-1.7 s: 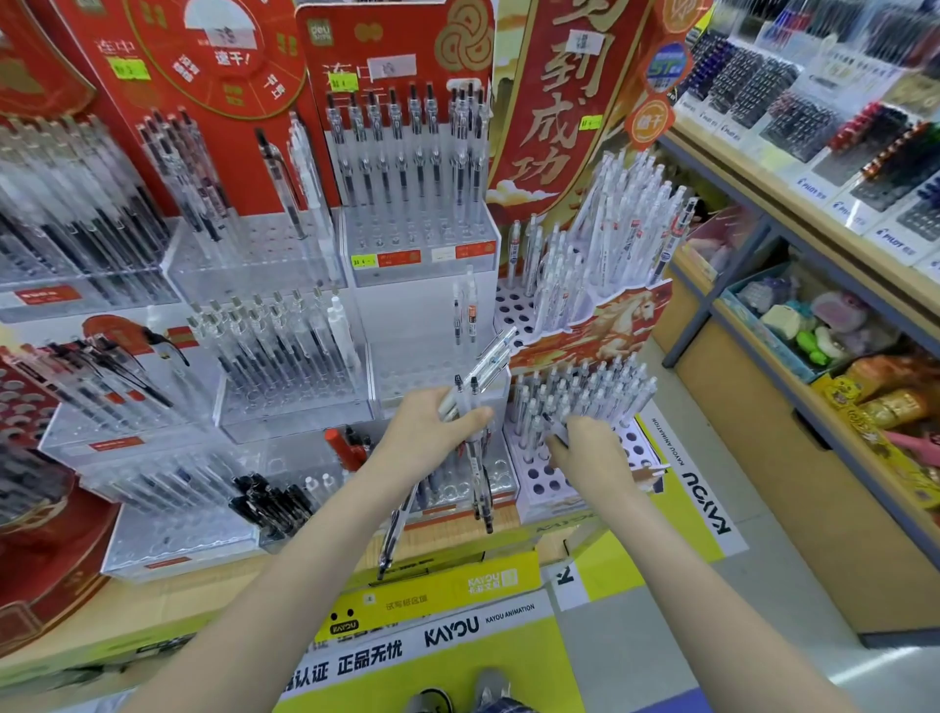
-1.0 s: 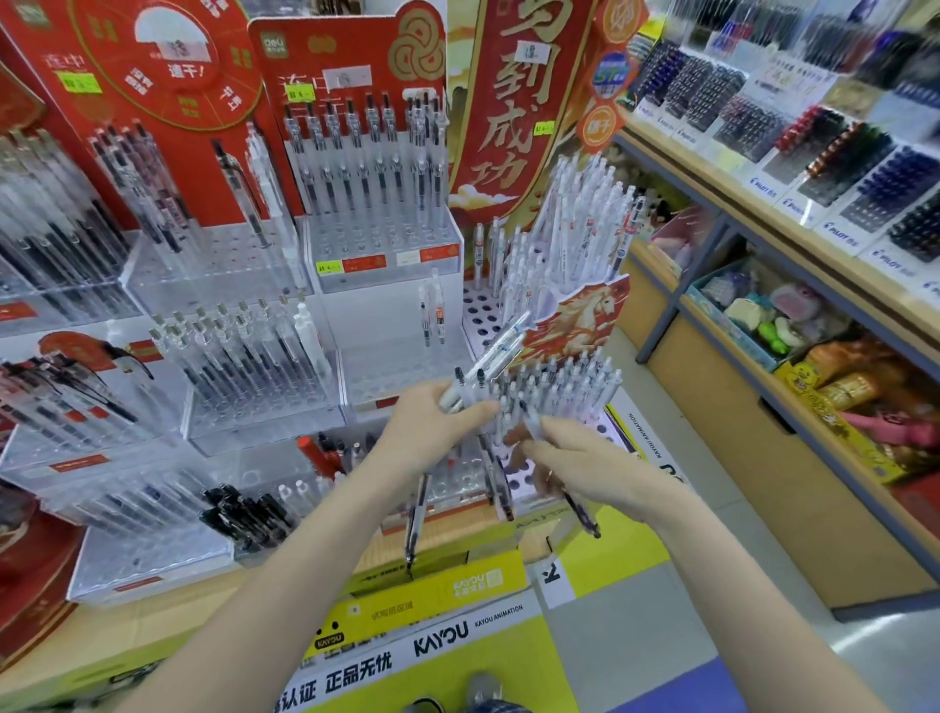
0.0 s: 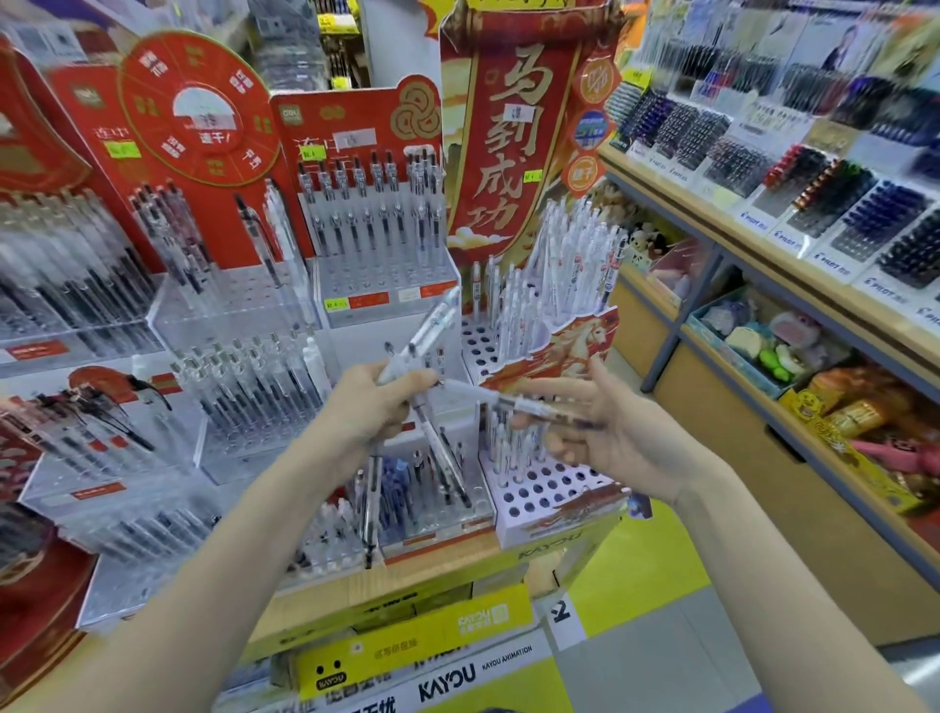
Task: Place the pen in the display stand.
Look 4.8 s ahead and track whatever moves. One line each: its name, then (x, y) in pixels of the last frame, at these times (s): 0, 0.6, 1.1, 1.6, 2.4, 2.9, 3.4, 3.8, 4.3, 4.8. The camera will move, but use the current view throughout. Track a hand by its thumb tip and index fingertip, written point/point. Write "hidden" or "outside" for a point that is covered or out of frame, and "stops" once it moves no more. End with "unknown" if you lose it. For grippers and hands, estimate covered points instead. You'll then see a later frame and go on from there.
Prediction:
bunch of white and grey pens: (404, 375) (383, 376) (276, 411) outside outside outside outside outside outside outside
grey pen with black clip: (517, 404) (524, 395) (387, 436) (74, 490) outside outside outside outside hidden hidden
left hand: (436, 375)/(421, 391) (412, 373)/(412, 394) (307, 396)/(307, 430) outside outside outside outside outside outside outside
right hand: (577, 356)/(510, 393) (539, 369)/(525, 380) (350, 429)/(362, 424) (36, 485)/(33, 493) outside outside outside outside outside outside

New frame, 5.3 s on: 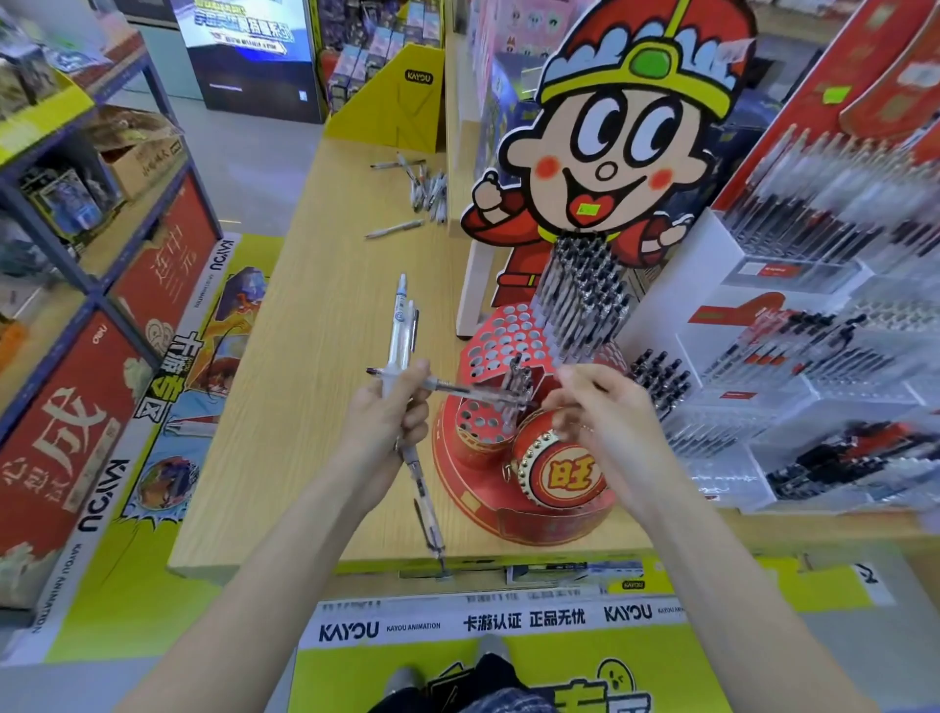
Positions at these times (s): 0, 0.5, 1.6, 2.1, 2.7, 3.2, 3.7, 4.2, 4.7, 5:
bunch of white and grey pens: (398, 379) (384, 390) (418, 400) (628, 416) outside outside outside hidden hidden hidden
grey pen with black clip: (452, 388) (543, 377) (511, 397) hidden hidden hidden hidden hidden hidden hidden
white gel pen: hidden hidden hidden (781, 437) outside outside hidden hidden hidden hidden
white gel pen: hidden hidden hidden (672, 386) outside outside outside outside outside hidden
grey pen with black clip: hidden hidden hidden (550, 524) outside outside outside outside outside outside
left hand: (429, 361)/(429, 385) (386, 365)/(406, 395) (430, 389)/(448, 421) (641, 401)/(660, 440) outside outside outside outside outside outside
right hand: (562, 370)/(548, 376) (575, 363)/(566, 364) (510, 373)/(515, 351) (819, 410)/(825, 420) outside outside outside outside outside outside

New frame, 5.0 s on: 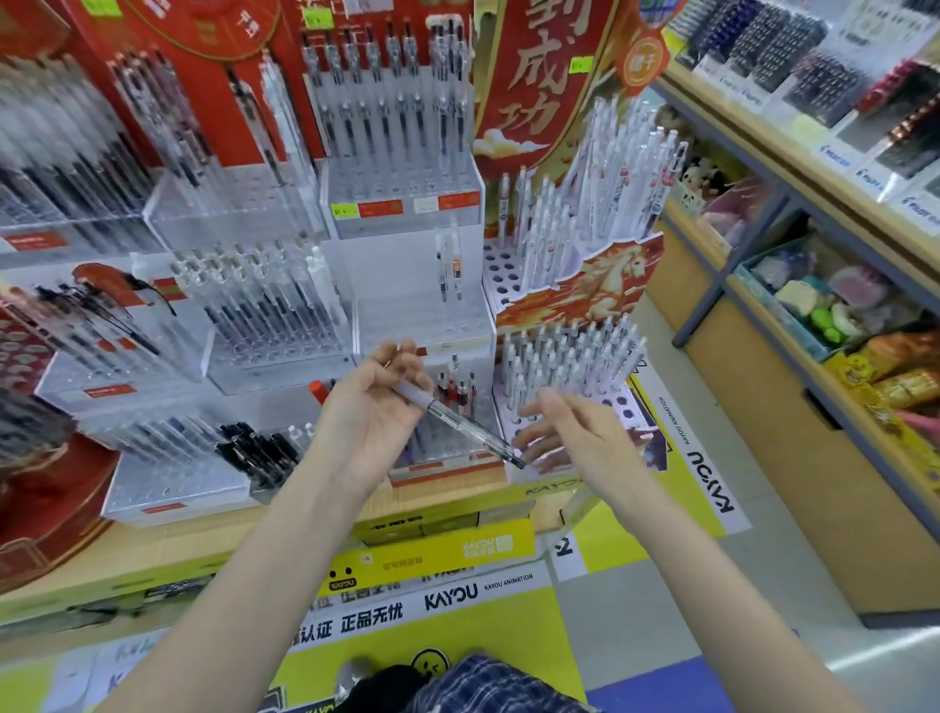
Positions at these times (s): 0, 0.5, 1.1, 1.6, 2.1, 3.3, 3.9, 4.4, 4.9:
grey pen with black clip: (458, 423) (299, 383) outside outside outside outside hidden hidden hidden
bunch of grey and white pens: hidden hidden hidden hidden hidden hidden hidden (10, 214) (81, 193)
left hand: (408, 381)/(396, 347) (253, 431)/(260, 420) outside outside outside outside outside (0, 223)/(4, 224) (80, 191)/(79, 185)
right hand: (534, 395)/(519, 416) (321, 371)/(315, 361) outside outside outside outside outside (101, 225)/(127, 216) (79, 235)/(83, 243)

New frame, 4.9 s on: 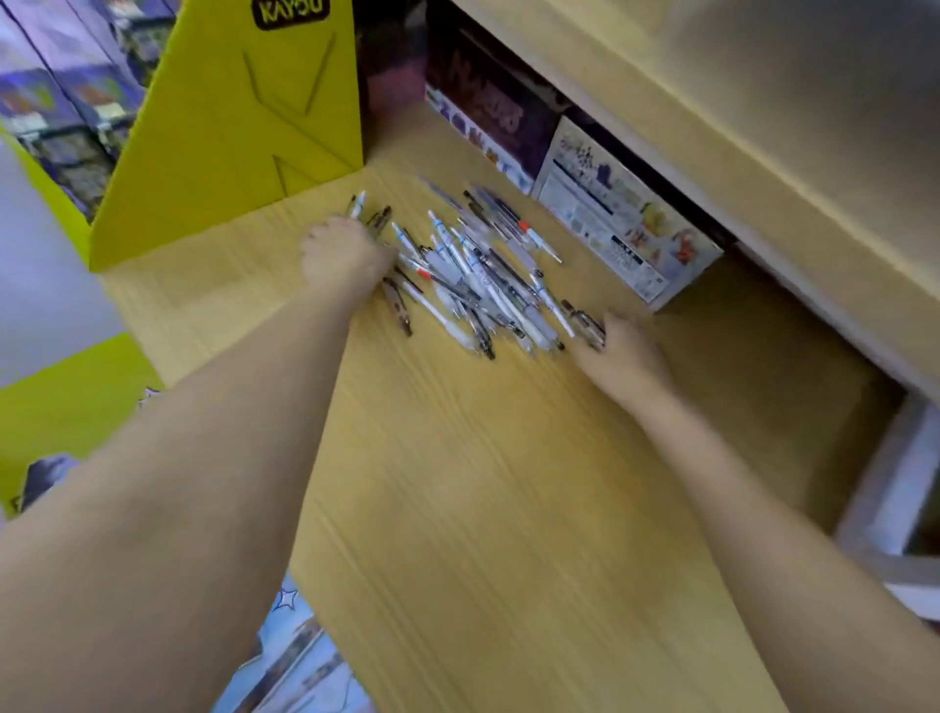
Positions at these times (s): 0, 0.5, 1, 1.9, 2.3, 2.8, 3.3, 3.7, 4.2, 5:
bunch of grey and white pens: (370, 250) (333, 304) outside outside outside outside outside outside outside outside
small bunch of pens: (585, 326) (621, 392) outside outside outside outside outside outside outside outside
white gel pen: hidden (593, 413) outside outside outside outside outside hidden hidden hidden
left hand: (389, 246)/(340, 235) (346, 303)/(350, 318) outside outside outside outside outside outside outside outside
right hand: (577, 334)/(589, 345) (574, 382)/(595, 396) outside outside outside outside outside outside outside outside

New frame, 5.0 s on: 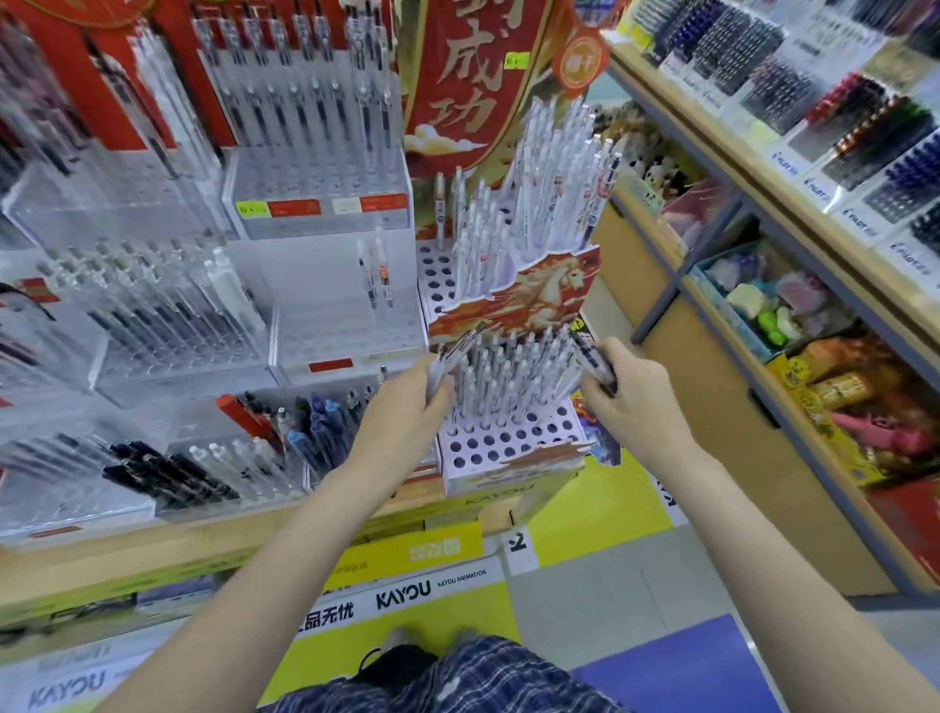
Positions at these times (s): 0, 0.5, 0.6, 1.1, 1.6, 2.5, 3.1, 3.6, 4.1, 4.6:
bunch of grey and white pens: (442, 370) (435, 369) (438, 370) (435, 371) (451, 397) (215, 395) outside outside outside outside
small bunch of pens: (593, 362) (573, 368) (547, 383) (562, 376) (579, 395) hidden hidden hidden hidden hidden
grey pen with black clip: hidden hidden hidden hidden hidden (408, 276) outside outside outside outside
left hand: (451, 371)/(438, 399) (446, 365)/(442, 374) (447, 364)/(440, 362) (445, 366)/(438, 372) (474, 383)/(481, 405) (229, 343)/(256, 398) outside outside outside outside
right hand: (590, 366)/(595, 374) (565, 376)/(565, 371) (541, 391)/(543, 379) (533, 383)/(543, 390) (569, 329)/(554, 358) (362, 243)/(376, 245) outside outside outside outside

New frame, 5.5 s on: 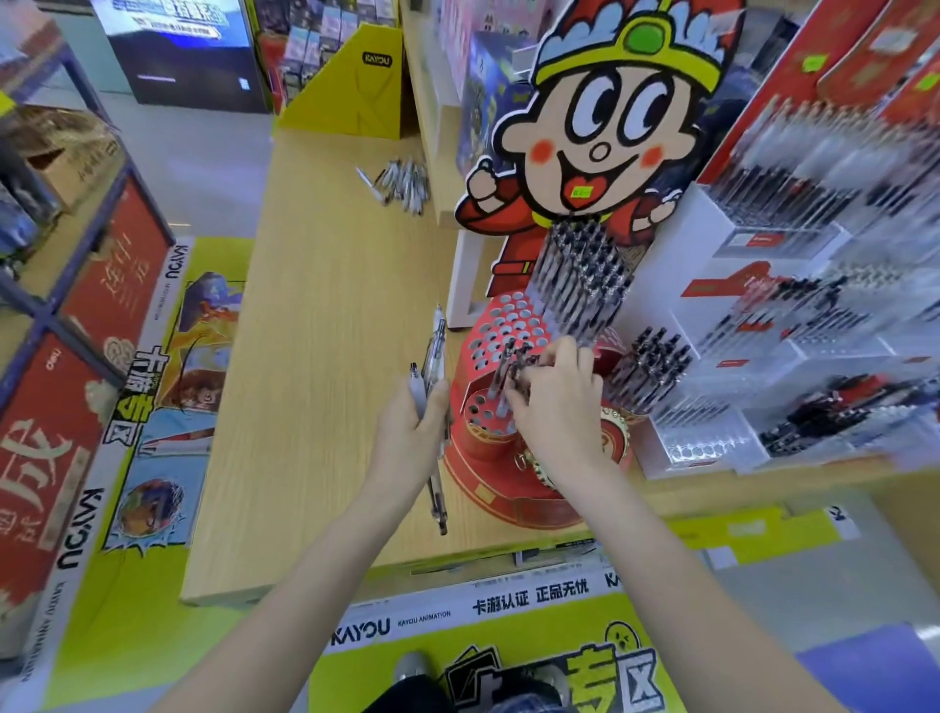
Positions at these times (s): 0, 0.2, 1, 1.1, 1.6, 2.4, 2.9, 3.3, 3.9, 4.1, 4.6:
bunch of grey and white pens: (430, 409) (425, 408) (440, 416) (436, 417) (428, 442) (519, 396) (800, 383) outside outside outside outside
white gel pen: hidden hidden hidden hidden (501, 376) (607, 411) outside outside outside outside outside
left hand: (438, 374)/(433, 409) (431, 376)/(429, 407) (454, 381)/(456, 409) (454, 387)/(462, 412) (468, 395)/(477, 415) (566, 373)/(558, 391) (850, 376)/(785, 393) outside outside outside outside
right hand: (507, 379)/(524, 384) (498, 377)/(518, 366) (521, 359)/(526, 348) (522, 360)/(527, 350) (534, 319)/(525, 337) (587, 426)/(610, 409) outside outside outside outside outside

